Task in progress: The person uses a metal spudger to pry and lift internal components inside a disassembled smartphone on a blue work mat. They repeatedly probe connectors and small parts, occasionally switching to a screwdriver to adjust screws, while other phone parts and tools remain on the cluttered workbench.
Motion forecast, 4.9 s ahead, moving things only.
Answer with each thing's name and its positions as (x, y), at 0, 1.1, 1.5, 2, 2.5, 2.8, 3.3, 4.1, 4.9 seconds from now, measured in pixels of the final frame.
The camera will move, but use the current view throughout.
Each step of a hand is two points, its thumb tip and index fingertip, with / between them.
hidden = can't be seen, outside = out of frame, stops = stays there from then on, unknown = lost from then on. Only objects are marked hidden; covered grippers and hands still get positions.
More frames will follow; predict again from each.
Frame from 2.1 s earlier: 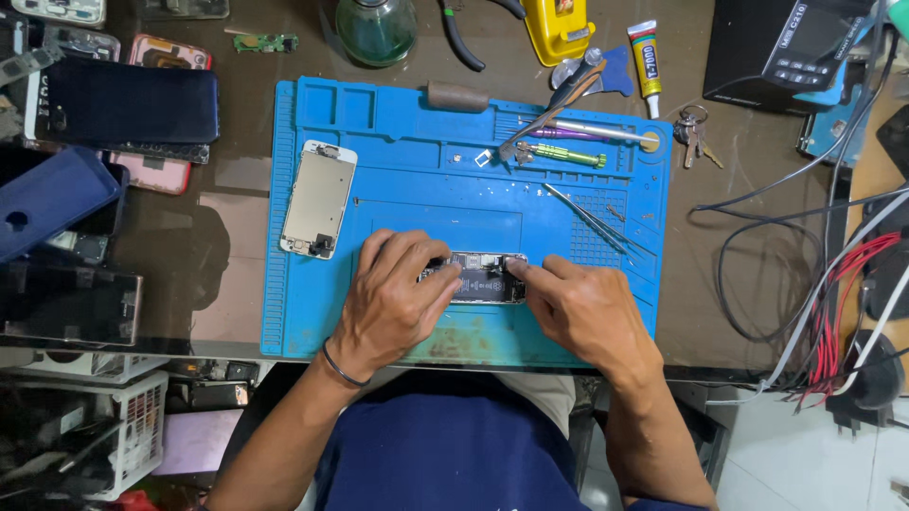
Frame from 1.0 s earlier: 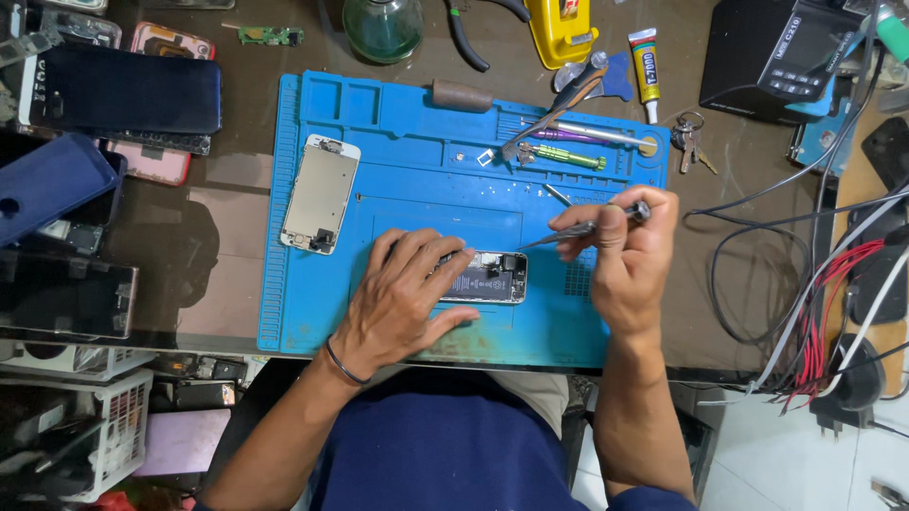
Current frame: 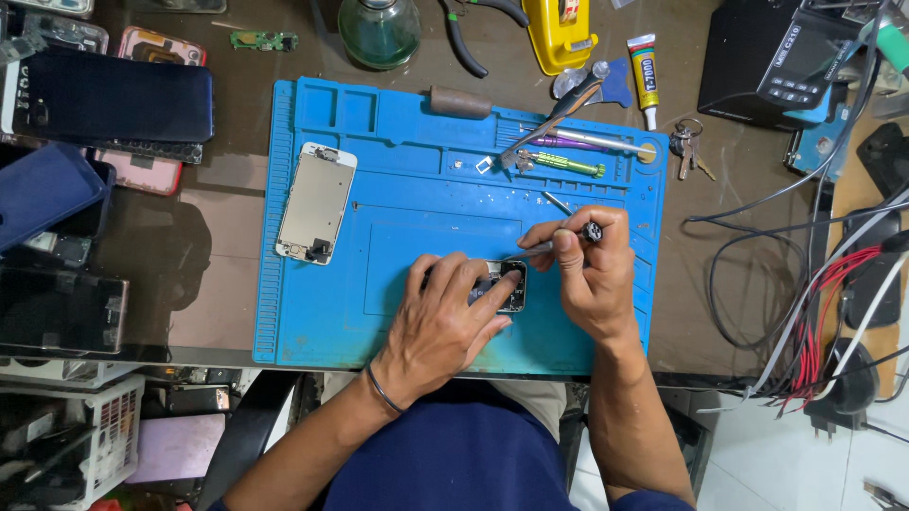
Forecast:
silver precision screwdriver with black cap: (554, 244) (539, 224) (540, 225) (553, 232) (565, 247) (564, 254) (567, 249) (559, 253) (565, 246)
left hand: (509, 317)/(515, 275) (480, 310)/(472, 260) (478, 284)/(478, 261) (480, 272)/(468, 275) (477, 272)/(462, 276) (476, 273)/(460, 276) (477, 274)/(460, 275) (484, 281)/(508, 277) (486, 279)/(512, 279)
right hand: (560, 233)/(566, 230) (558, 187)/(559, 189) (556, 185)/(557, 187) (564, 203)/(568, 205) (590, 221)/(593, 223) (590, 233)/(596, 233) (593, 225)/(595, 226) (582, 232)/(590, 234) (591, 219)/(592, 221)

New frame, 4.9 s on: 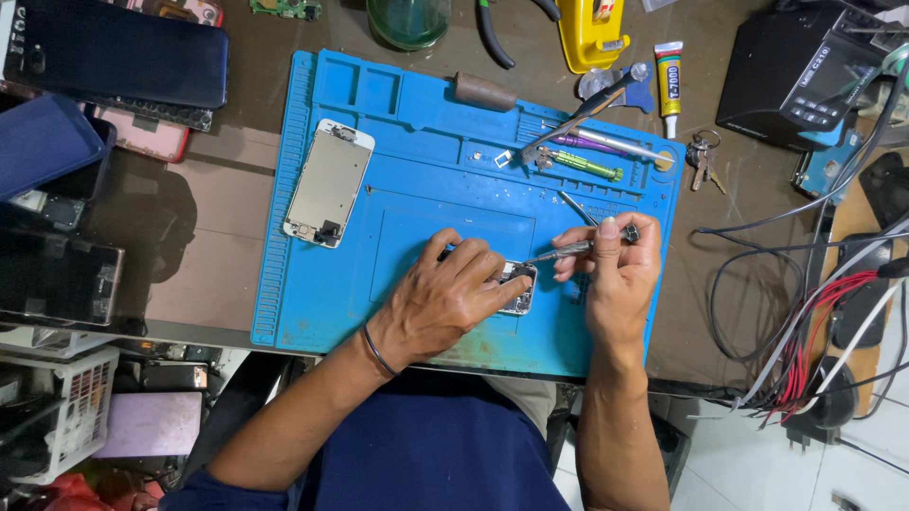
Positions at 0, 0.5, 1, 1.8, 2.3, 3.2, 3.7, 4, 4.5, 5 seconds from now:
silver precision screwdriver with black cap: (581, 247) (581, 246) (602, 251) (589, 255) (593, 253) (544, 278) (547, 275) (570, 277) (563, 307) (531, 349)
left hand: (501, 275)/(529, 277) (497, 276)/(502, 252) (501, 266)/(489, 264) (500, 265)/(490, 263) (500, 265)/(493, 263) (496, 273)/(496, 266) (493, 272)/(493, 272) (486, 277)/(495, 272) (488, 297)/(500, 269) (489, 299)/(497, 261)
right hand: (611, 222)/(610, 224) (614, 220)/(611, 223) (639, 224)/(638, 225) (620, 228)/(622, 229) (625, 230)/(627, 229) (516, 273)/(526, 276) (523, 273)/(527, 277) (552, 274)/(542, 267) (560, 307)/(543, 279) (544, 356)/(514, 299)

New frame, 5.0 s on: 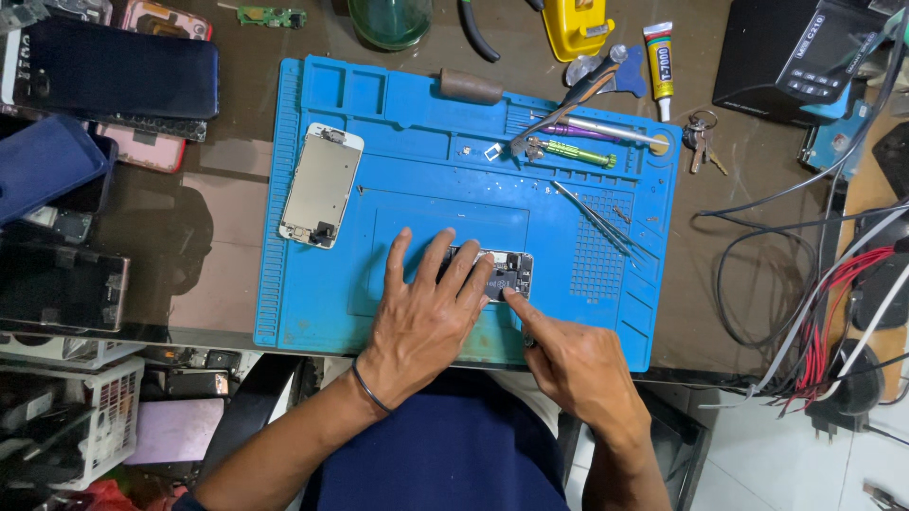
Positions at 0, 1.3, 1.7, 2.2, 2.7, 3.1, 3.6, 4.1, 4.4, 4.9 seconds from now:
silver precision screwdriver with black cap: (530, 341) (606, 277) (590, 272) (580, 276) (566, 268) (566, 268) (566, 273) (600, 284) (573, 281) (570, 284)
left hand: (483, 292)/(489, 254) (490, 300)/(490, 257) (490, 299)/(490, 258) (490, 298)/(489, 257) (486, 300)/(488, 257) (487, 300)/(488, 257) (487, 301)/(489, 258) (482, 303)/(489, 261) (459, 299)/(461, 255) (444, 307)/(442, 255)
right hand: (544, 348)/(510, 292) (595, 272)/(634, 273) (580, 266)/(609, 267) (561, 271)/(580, 266) (547, 273)/(552, 243) (552, 265)/(550, 244) (550, 269)/(551, 256) (590, 284)/(604, 241) (568, 285)/(574, 247) (560, 284)/(566, 244)

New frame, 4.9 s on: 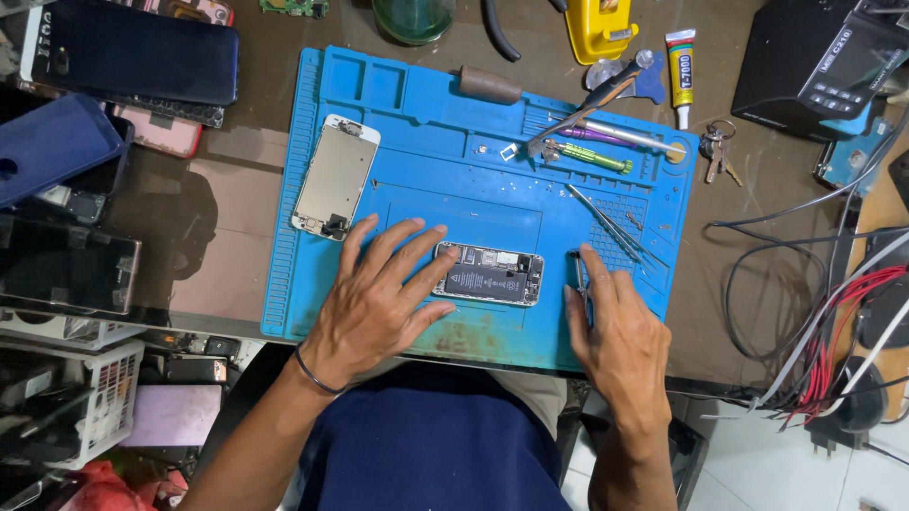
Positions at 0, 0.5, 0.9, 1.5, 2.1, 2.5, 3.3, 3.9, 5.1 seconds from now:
left hand: (456, 305)/(456, 253) (476, 299)/(484, 260) (477, 298)/(485, 262) (459, 297)/(465, 261) (446, 303)/(443, 258) (446, 302)/(443, 265) (441, 297)/(428, 272) stops
right hand: (572, 288)/(580, 248) (572, 289)/(583, 251) (570, 293)/(581, 252) (544, 314)/(525, 290) (500, 297)/(470, 265) (493, 305)/(470, 264) (492, 306)/(473, 268) (482, 310)/(457, 275) (467, 316)/(438, 276)

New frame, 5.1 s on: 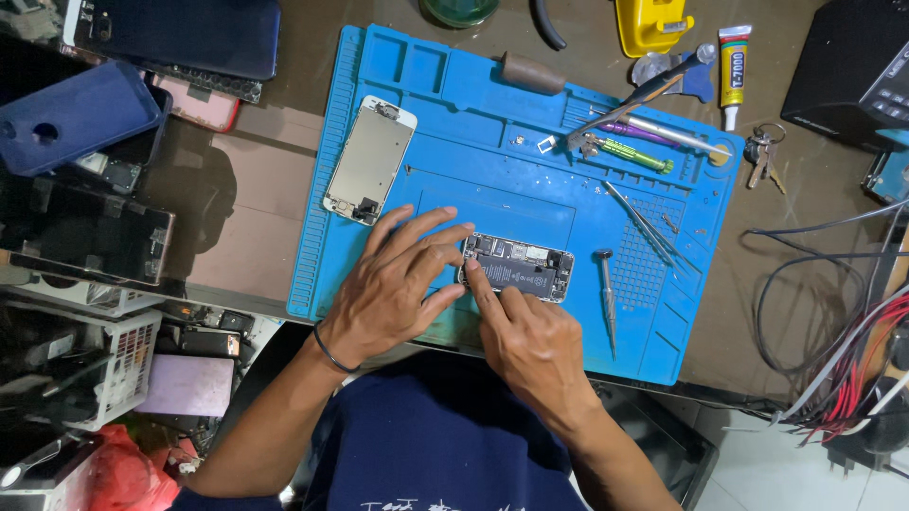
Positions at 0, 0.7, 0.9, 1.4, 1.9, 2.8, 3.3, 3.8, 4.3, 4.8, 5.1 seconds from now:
left hand: (469, 287)/(463, 263) (469, 284)/(470, 257) (470, 283)/(469, 257) (469, 281)/(467, 257) (467, 279)/(467, 249) (472, 273)/(478, 250) (472, 275)/(479, 253) (474, 275)/(481, 253) (490, 292)/(509, 250) (514, 294)/(528, 250) (512, 293)/(526, 252)
right hand: (494, 308)/(468, 266) (505, 310)/(479, 271) (524, 300)/(499, 258) (517, 297)/(498, 248) (517, 300)/(500, 249) (526, 300)/(513, 255) (532, 304)/(525, 257) (528, 307)/(531, 256) (560, 317)/(552, 286) (624, 306)/(618, 282) (622, 297)/(625, 273)

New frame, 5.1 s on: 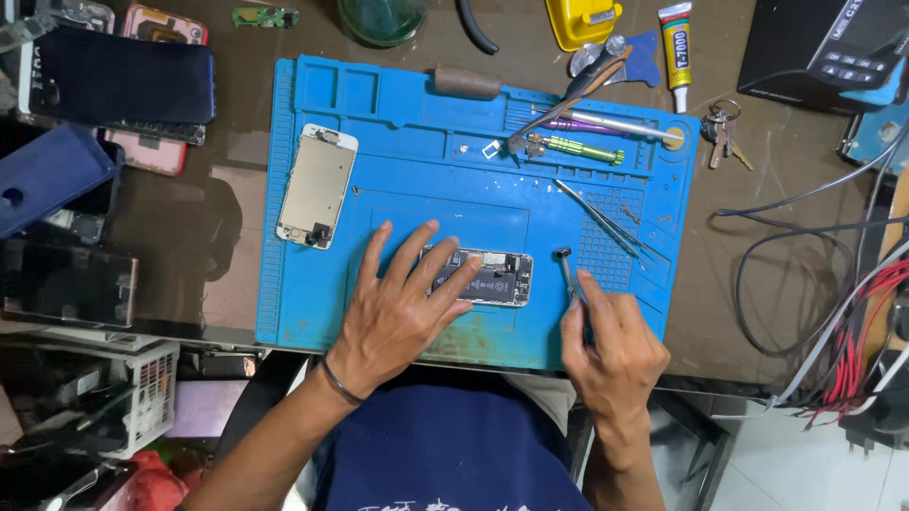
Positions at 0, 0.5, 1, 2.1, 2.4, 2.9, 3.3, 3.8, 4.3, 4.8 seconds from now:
silver precision screwdriver with black cap: (571, 288) (569, 288) (573, 291) (602, 285) (640, 186) (650, 164) (646, 174) (585, 188) (593, 185) (587, 190)
left hand: (469, 305)/(473, 265) (456, 306)/(456, 270) (449, 306)/(433, 262) (445, 315)/(441, 274) (455, 300)/(464, 250) (487, 188)/(492, 182) (464, 175)/(482, 167) (469, 176)/(481, 162) (496, 212)/(493, 195) (511, 224)/(504, 214)
right hand: (581, 299)/(578, 275) (571, 301)/(576, 279) (568, 292)/(570, 284) (594, 311)/(609, 291) (623, 222)/(712, 122) (623, 171)/(718, 127) (620, 176)/(716, 132) (574, 196)/(634, 150) (584, 187)/(645, 141) (576, 192)/(637, 147)

